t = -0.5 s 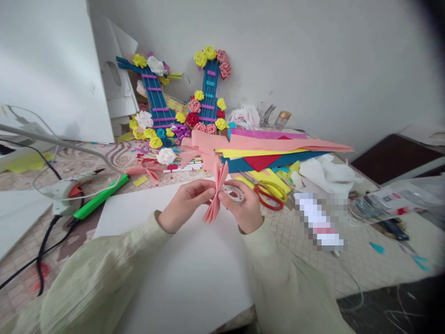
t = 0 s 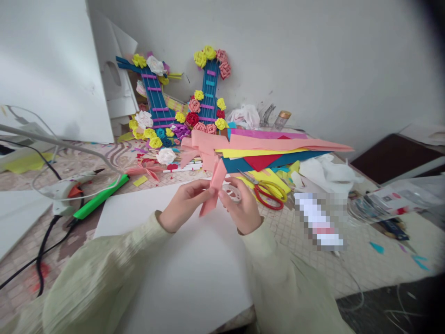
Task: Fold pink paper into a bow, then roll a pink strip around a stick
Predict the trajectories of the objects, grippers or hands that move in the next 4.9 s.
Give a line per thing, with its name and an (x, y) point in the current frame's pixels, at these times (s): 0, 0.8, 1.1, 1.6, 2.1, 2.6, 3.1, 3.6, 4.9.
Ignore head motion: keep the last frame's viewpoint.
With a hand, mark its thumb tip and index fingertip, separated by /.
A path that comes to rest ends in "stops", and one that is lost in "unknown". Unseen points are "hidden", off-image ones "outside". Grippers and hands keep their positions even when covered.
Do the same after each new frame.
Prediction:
folded pink paper bow: (214, 188) (211, 182) (208, 182) (207, 185) (206, 189) (202, 192) (193, 197) (193, 196) (194, 202)
small clear thread spool: (232, 192) (224, 195) (224, 196) (221, 200) (214, 210) (202, 219) (185, 219) (180, 214) (182, 220)
scissors with red and yellow handles: (264, 192) (264, 192) (264, 192) (264, 192) (264, 192) (263, 192) (263, 191) (266, 184) (227, 213)
left hand: (217, 192)/(220, 189) (215, 187)/(214, 191) (211, 185)/(210, 191) (209, 191)/(204, 198) (205, 195)/(200, 202) (199, 201)/(195, 207) (189, 201)/(175, 205) (186, 198)/(176, 202) (189, 203)/(185, 206)
right hand: (221, 193)/(224, 181) (215, 199)/(216, 190) (215, 196)/(217, 195) (212, 199)/(215, 203) (208, 202)/(210, 210) (237, 190)/(236, 196) (264, 196)/(270, 190) (273, 188)/(273, 183) (236, 220)/(236, 205)

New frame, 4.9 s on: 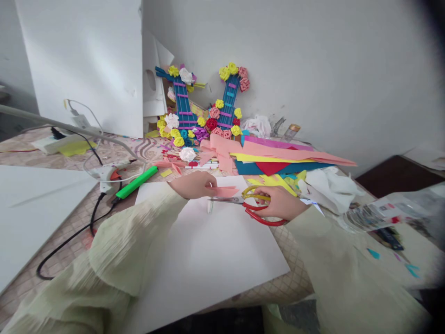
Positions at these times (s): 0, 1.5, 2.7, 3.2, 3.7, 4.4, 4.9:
folded pink paper bow: (220, 192) (219, 188) (224, 171) hidden hidden (227, 176) (227, 180)
small clear thread spool: (210, 205) (210, 205) (228, 181) hidden hidden (230, 185) (230, 190)
scissors with red and yellow handles: (249, 202) (268, 203) (283, 210) stops
left hand: (217, 192)/(212, 195) (219, 190)/(212, 195) (225, 171)/(221, 177) unknown
right hand: (254, 210)/(252, 200) (270, 210)/(271, 199) (233, 186)/(236, 171) (242, 186)/(242, 182) (242, 187)/(241, 188) stops

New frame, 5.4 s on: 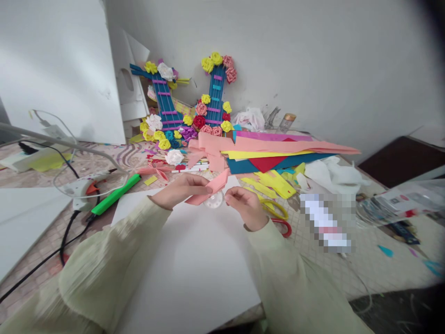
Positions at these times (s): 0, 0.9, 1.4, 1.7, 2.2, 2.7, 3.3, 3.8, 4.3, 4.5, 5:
folded pink paper bow: (211, 187) (211, 184) (204, 174) (204, 175) (208, 176) (210, 179) (207, 180) (211, 182) (214, 180) (215, 186) (211, 192)
small clear thread spool: (215, 199) (221, 193) (256, 172) hidden hidden hidden hidden hidden hidden hidden hidden
scissors with red and yellow handles: (276, 218) (276, 218) (276, 218) (276, 218) (276, 218) (276, 218) (276, 218) (276, 218) (276, 218) (276, 218) (260, 214)
left hand: (213, 191)/(213, 194) (213, 187)/(211, 193) (207, 174)/(202, 183) (209, 174)/(207, 183) (213, 177)/(213, 185) (213, 177)/(213, 187) (212, 178)/(216, 184) (214, 180)/(218, 182) (217, 182)/(222, 181) (221, 189)/(224, 189) (218, 186)/(218, 188)
right hand: (225, 197)/(227, 199) (221, 203)/(222, 183) (254, 181)/(253, 167) (237, 174)/(235, 170) (221, 181)/(220, 182) (219, 183)/(218, 183) (216, 182)/(215, 184) (218, 183)/(221, 184) (222, 186)/(219, 186) (220, 191)/(219, 192) (266, 220)/(262, 204)

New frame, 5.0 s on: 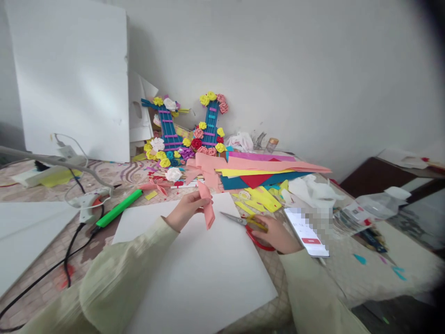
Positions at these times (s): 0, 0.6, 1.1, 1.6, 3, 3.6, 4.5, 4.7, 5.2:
folded pink paper bow: (207, 204) (193, 211) (189, 209) (191, 218) (195, 224) (196, 221) (198, 216) stops
scissors with red and yellow handles: (249, 225) (247, 215) stops
left hand: (212, 199)/(212, 201) (195, 206)/(195, 204) (188, 205)/(188, 205) (192, 209)/(191, 213) (195, 215)/(196, 222) (193, 214)/(191, 205) (186, 213)/(183, 209) (190, 219)/(191, 211) (191, 232)/(197, 213)
right hand: (254, 231)/(252, 217) (255, 221)/(254, 210) (195, 221)/(188, 207) (200, 222)/(193, 214) (197, 225)/(197, 209) (200, 221)/(196, 222) (203, 219)/(201, 219) stops

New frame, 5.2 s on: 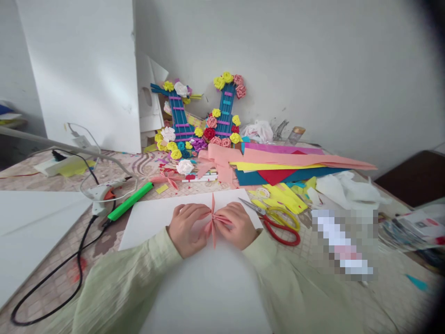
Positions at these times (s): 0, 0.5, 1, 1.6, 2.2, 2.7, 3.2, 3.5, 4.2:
left hand: (203, 234)/(211, 213) (204, 227)/(212, 213) (208, 226)/(210, 222) (205, 225)/(211, 221) (206, 226)/(209, 215) (206, 226)/(209, 223) (207, 227)/(210, 218) (207, 226)/(209, 221) (207, 225)/(209, 224)
right hand: (217, 220)/(215, 219) (215, 222)/(213, 220) (218, 220)/(215, 219) (220, 219)/(216, 218) (216, 222)/(214, 222) (216, 222)/(214, 221) (216, 222)/(214, 222) (214, 225)/(212, 224) (212, 225)/(209, 226)

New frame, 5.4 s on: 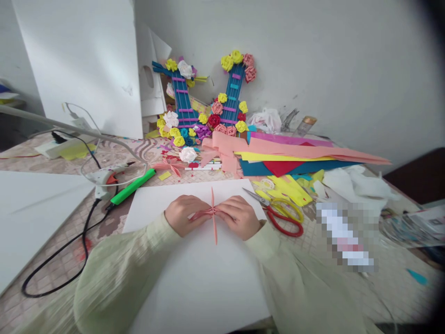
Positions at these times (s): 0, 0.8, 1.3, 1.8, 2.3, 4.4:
folded pink paper bow: (213, 212) (212, 214) (212, 212) (211, 216) (210, 211) (178, 156)
left hand: (210, 216)/(213, 211) (210, 214)/(211, 213) (211, 214)/(212, 210) (210, 216)/(209, 219) (208, 212)/(208, 216) (226, 149)/(224, 146)
right hand: (217, 213)/(213, 212) (215, 215)/(212, 213) (216, 212)/(213, 212) (215, 216)/(211, 216) (216, 211)/(210, 209) (244, 191)/(238, 184)

